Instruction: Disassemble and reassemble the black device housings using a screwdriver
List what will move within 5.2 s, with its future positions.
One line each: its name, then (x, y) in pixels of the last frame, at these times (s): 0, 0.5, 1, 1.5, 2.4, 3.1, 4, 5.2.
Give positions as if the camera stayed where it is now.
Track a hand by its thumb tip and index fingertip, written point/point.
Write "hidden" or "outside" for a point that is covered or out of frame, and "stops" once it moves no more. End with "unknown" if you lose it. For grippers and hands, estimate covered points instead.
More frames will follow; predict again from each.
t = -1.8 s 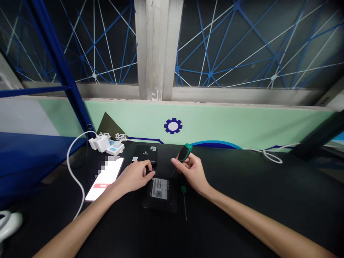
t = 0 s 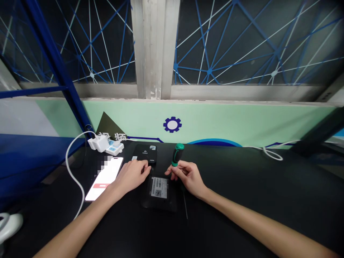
right hand: (170, 167)/(169, 174) (169, 168)/(168, 174) (167, 170)/(176, 171) (168, 168)/(173, 172) (168, 169)/(170, 172) (167, 169)/(174, 172) (168, 169)/(168, 172) (168, 169)/(172, 171)

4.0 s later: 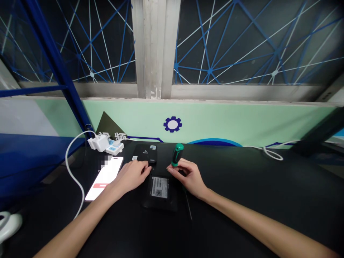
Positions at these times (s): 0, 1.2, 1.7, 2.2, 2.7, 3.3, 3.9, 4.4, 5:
green and black screwdriver: (175, 161) (176, 160) (174, 159) (174, 160) (178, 156) (185, 156) (184, 168) (183, 170) (187, 166)
left hand: (150, 166)/(144, 175) (150, 166)/(143, 175) (150, 167)/(143, 174) (150, 167)/(143, 175) (150, 167)/(143, 175) (150, 166)/(143, 174) (151, 168)/(154, 164) (152, 168)/(153, 171) (155, 178)/(141, 178)
right hand: (168, 168)/(168, 171) (168, 168)/(172, 170) (170, 167)/(170, 170) (167, 169)/(173, 170) (173, 165)/(172, 167) (174, 160)/(173, 162) (177, 160)/(168, 168) (172, 164)/(166, 171) (176, 159)/(174, 169)

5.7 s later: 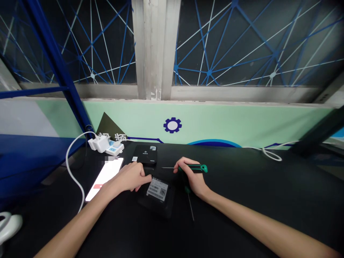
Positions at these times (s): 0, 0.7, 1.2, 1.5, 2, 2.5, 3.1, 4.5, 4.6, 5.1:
green and black screwdriver: (189, 168) (192, 168) (195, 168) (195, 168) (178, 162) (179, 164) (174, 162) (174, 165) stops
left hand: (151, 176)/(136, 191) (150, 173)/(137, 183) (154, 170)/(149, 173) stops
right hand: (178, 160)/(176, 171) (181, 160)/(181, 173) (185, 158)/(186, 174) (185, 157)/(185, 176) (167, 166)/(171, 169) (169, 169)/(167, 166) (174, 167)/(166, 167) (168, 172)/(167, 178) (168, 172)/(166, 178) (165, 178)/(172, 176)

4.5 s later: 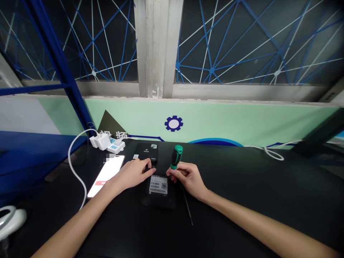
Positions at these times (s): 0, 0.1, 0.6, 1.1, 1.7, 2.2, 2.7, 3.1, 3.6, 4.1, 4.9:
left hand: (155, 169)/(150, 171) (155, 169)/(150, 172) (155, 169)/(149, 172) (155, 169)/(150, 171) (155, 169)/(149, 172) (152, 161)/(145, 166) (145, 151)/(132, 159) (146, 148)/(129, 160) (144, 149)/(127, 159) (145, 158)/(143, 149) (151, 157)/(146, 149)
right hand: (169, 170)/(168, 176) (169, 169)/(167, 176) (166, 176)/(173, 174) (168, 171)/(175, 175) (168, 173)/(170, 175) (167, 173)/(174, 175) (168, 171)/(177, 176) (168, 171)/(176, 176) (169, 170)/(175, 176) stops

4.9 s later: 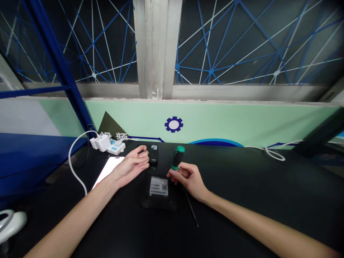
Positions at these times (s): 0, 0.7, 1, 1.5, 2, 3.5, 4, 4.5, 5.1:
left hand: (151, 158)/(146, 150) (151, 159)/(145, 152) (151, 160)/(145, 152) (150, 160)/(146, 151) (147, 153)/(145, 154) (150, 151)/(134, 163) (148, 163)/(135, 170) (147, 166)/(136, 173) (148, 168)/(139, 178)

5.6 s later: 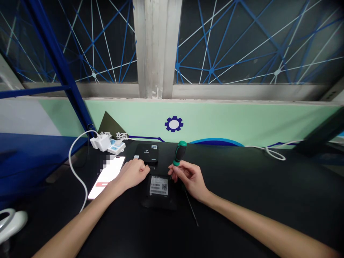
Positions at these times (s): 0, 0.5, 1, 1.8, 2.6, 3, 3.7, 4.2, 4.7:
green and black screwdriver: (177, 158) (192, 162) (192, 172) (193, 172) (201, 162) (195, 164) (192, 173) (187, 175) (186, 176)
black device housing with white label: (159, 191) (159, 191) (159, 191) (159, 191) (159, 191) (159, 191) (156, 197) (155, 189) (155, 190)
left hand: (148, 168)/(138, 176) (148, 167)/(137, 174) (148, 167)/(137, 173) (149, 167)/(136, 171) (149, 165)/(137, 171) (154, 172)/(138, 175) (160, 179)/(158, 178) (161, 169)/(161, 174) (158, 166)/(156, 174)
right hand: (173, 167)/(170, 170) (179, 162)/(177, 168) (182, 163)/(175, 176) (177, 163)/(178, 173) (193, 149)/(194, 157) (194, 146)/(190, 155) (181, 157)/(177, 157) (180, 163)/(176, 165) (177, 165)/(179, 166)

